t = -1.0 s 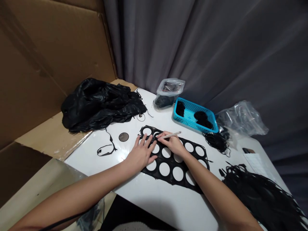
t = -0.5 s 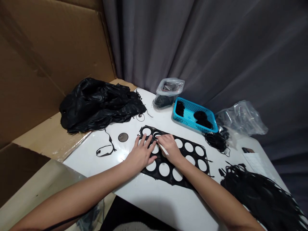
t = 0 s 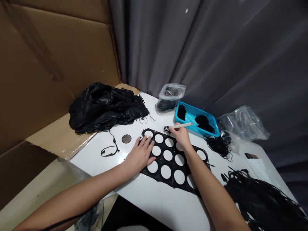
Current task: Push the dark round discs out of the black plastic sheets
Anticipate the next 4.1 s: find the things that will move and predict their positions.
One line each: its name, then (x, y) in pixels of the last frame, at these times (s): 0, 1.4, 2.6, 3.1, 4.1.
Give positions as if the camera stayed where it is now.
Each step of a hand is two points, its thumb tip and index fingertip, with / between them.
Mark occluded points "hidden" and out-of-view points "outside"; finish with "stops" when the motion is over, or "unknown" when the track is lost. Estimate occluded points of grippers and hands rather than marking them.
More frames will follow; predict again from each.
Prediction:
white pen-like craft tool: (181, 126) (159, 134) (158, 148) (152, 159) (153, 156)
small bunch of black rings: (167, 130) (147, 134) (143, 147) stops
left hand: (155, 157)/(154, 142) (150, 154)/(149, 142) (144, 166)/(144, 154) stops
right hand: (170, 127)/(174, 131) (150, 137)/(151, 139) (147, 151)/(150, 154) (147, 150)/(144, 151) (146, 155)/(145, 158)

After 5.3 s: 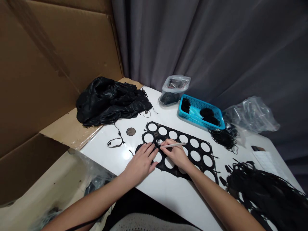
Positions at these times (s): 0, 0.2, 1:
white pen-like craft tool: (174, 145) (174, 145) (179, 125)
small bunch of black rings: (159, 142) (159, 142) (172, 122)
right hand: (161, 146)/(162, 149) (162, 146)/(162, 149) (177, 126)/(175, 128)

